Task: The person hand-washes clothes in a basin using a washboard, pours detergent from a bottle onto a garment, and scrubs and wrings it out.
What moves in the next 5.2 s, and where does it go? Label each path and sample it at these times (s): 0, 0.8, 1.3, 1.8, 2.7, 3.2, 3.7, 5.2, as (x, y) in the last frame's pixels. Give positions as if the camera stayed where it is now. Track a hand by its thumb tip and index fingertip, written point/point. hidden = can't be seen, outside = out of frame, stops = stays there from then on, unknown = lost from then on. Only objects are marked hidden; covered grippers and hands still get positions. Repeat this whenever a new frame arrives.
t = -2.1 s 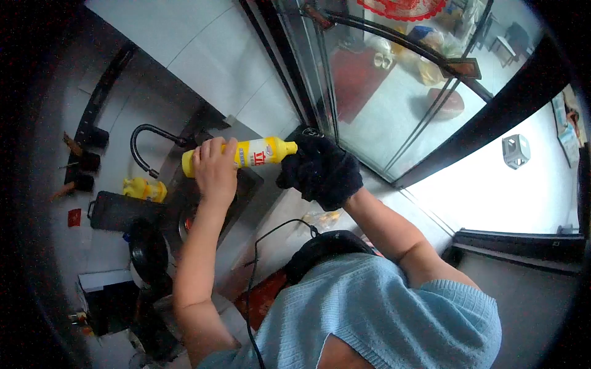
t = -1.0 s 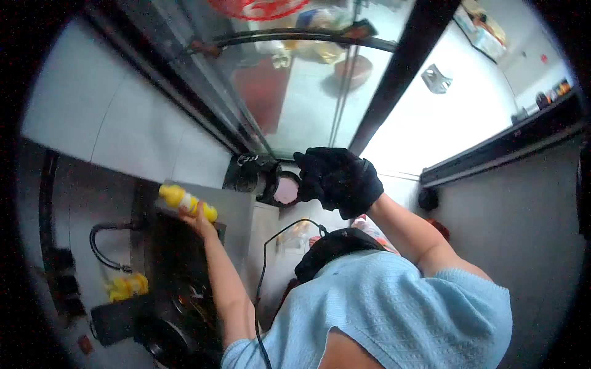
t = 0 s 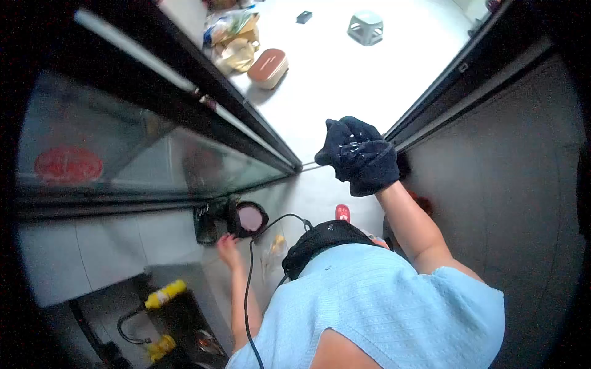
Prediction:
dark navy garment: (358, 155) (347, 128) (343, 112) (336, 128) (342, 125) (353, 124) (360, 125) (376, 76)
left hand: (226, 238)/(224, 236) (324, 109)/(332, 107) (327, 88)/(332, 90) (342, 123)/(344, 119) (355, 119)/(366, 114) (366, 123)/(378, 120) (372, 123)/(384, 121) (372, 49)/(381, 61)
right hand: (339, 152)/(340, 138) (341, 127)/(349, 111) (348, 114)/(354, 108) (339, 119)/(341, 113) (348, 119)/(352, 113) (366, 122)/(371, 115) (363, 121)/(374, 118) (381, 109)/(382, 99)

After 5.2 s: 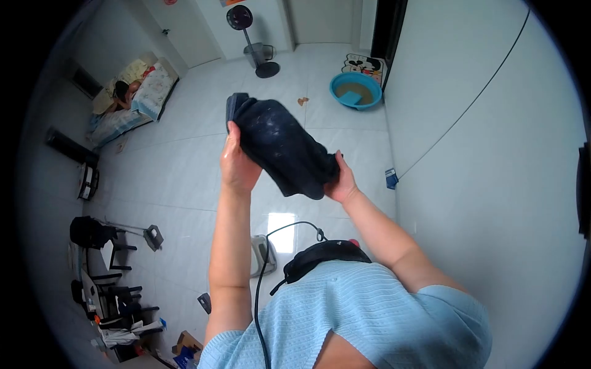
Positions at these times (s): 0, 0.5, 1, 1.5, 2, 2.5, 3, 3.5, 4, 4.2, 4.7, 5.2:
dark navy garment: (282, 146) (289, 170) (265, 179) (316, 170) (323, 160) (306, 143) (289, 144) (283, 157) (263, 162) (267, 150) (310, 117) (297, 80)
left hand: (227, 124)/(255, 111) (256, 157)/(274, 157) (254, 166)/(263, 162) (307, 185)/(295, 174) (331, 186)/(327, 173) (312, 163)/(301, 155) (299, 155)/(295, 148) (262, 170)/(278, 173) (230, 159)/(235, 158) (244, 136)/(240, 133) (311, 99)/(307, 95) (288, 66)/(292, 74)
right hand: (337, 152)/(317, 152) (299, 158)/(297, 157) (306, 201)/(299, 194) (341, 149)/(320, 150) (330, 143)/(314, 144) (315, 136)/(299, 138) (307, 144)/(292, 143) (292, 130)/(282, 128) (288, 137)/(282, 133) (300, 144)/(295, 143) (312, 108)/(300, 105) (312, 70)/(299, 70)

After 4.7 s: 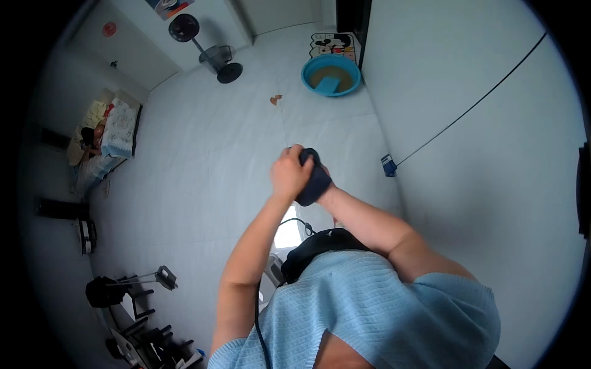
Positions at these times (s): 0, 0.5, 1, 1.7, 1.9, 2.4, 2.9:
dark navy garment: (312, 177) (278, 115) (244, 81) (304, 51) (321, 48) (347, 68) (331, 53)
left hand: (310, 158)/(302, 151) (262, 97)/(269, 103) (245, 75)/(242, 74) (241, 79)/(241, 79) (230, 122)/(232, 124) (234, 106)/(234, 111) (218, 73)/(218, 76)
right hand: (309, 158)/(294, 158) (294, 98)/(278, 102) (266, 78)/(262, 95) (307, 50)/(304, 53) (324, 46)/(320, 49) (346, 66)/(346, 69) (331, 50)/(333, 54)

